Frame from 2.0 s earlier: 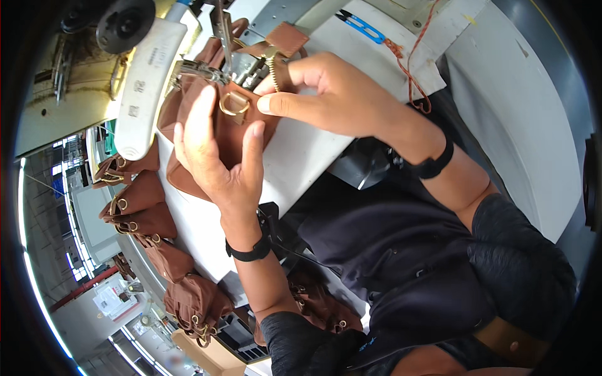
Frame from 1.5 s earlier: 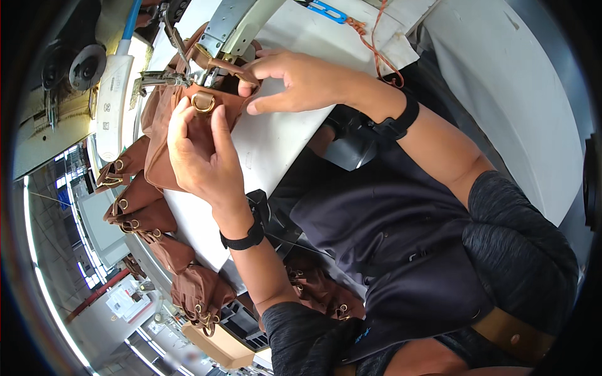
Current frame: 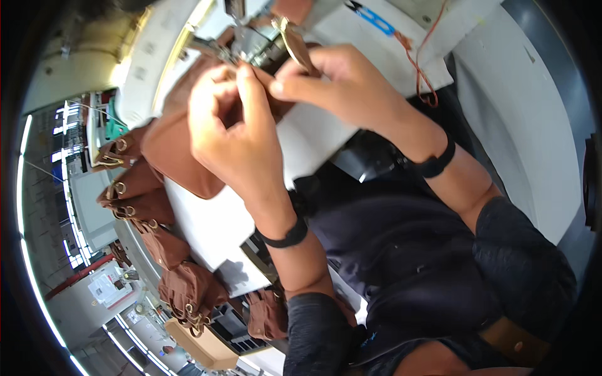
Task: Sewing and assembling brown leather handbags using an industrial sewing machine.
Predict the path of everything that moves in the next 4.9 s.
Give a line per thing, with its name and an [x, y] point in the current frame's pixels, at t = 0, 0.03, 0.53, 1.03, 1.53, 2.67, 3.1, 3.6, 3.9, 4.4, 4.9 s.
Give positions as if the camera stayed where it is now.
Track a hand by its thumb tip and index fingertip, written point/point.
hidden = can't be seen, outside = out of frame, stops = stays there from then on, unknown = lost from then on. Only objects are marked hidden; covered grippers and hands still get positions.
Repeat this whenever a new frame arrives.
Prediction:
brown leather handbag with gold ring and zipper: [212, 118] [207, 115] [204, 114] [202, 109] [200, 100] [199, 108] [197, 105] [195, 101] [197, 100] [193, 103] [191, 105]
left hand: [247, 71]/[243, 82] [245, 67]/[243, 81] [240, 94]/[233, 87] [236, 85]/[232, 83] [224, 82]/[215, 76] [250, 108]/[247, 74] [250, 105]/[242, 68] [245, 103]/[243, 73] [246, 103]/[243, 73] [248, 108]/[240, 75] [242, 110]/[237, 75]
right hand: [277, 86]/[276, 94] [276, 82]/[275, 91] [271, 100]/[271, 108] [268, 90]/[266, 95] [266, 70]/[270, 81] [265, 64]/[254, 76] [259, 47]/[291, 62] [271, 32]/[263, 22] [254, 27]/[239, 38] [255, 52]/[255, 48] [251, 43]/[257, 44]

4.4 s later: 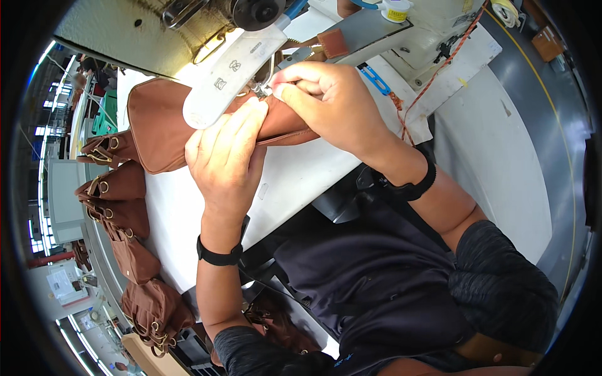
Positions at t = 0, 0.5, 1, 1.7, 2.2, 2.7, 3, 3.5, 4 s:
brown leather handbag with gold ring and zipper: [212, 120] [210, 122] [210, 118] [213, 118] [206, 114] [221, 113] [263, 72] stops
left hand: [256, 138]/[262, 107] [251, 139]/[258, 106] [256, 134]/[261, 105] [249, 132]/[257, 102] [251, 131]/[254, 102] [303, 152]/[251, 107] [277, 117]/[243, 85] [251, 124]/[260, 100] [257, 128]/[265, 103]
right hand: [280, 90]/[277, 85] [279, 81]/[281, 83] [285, 79]/[285, 78] [277, 76]/[278, 74] [280, 78]/[282, 75] [295, 97]/[293, 86] [291, 84]/[297, 73] [260, 59]/[289, 37] [270, 52]/[288, 38]

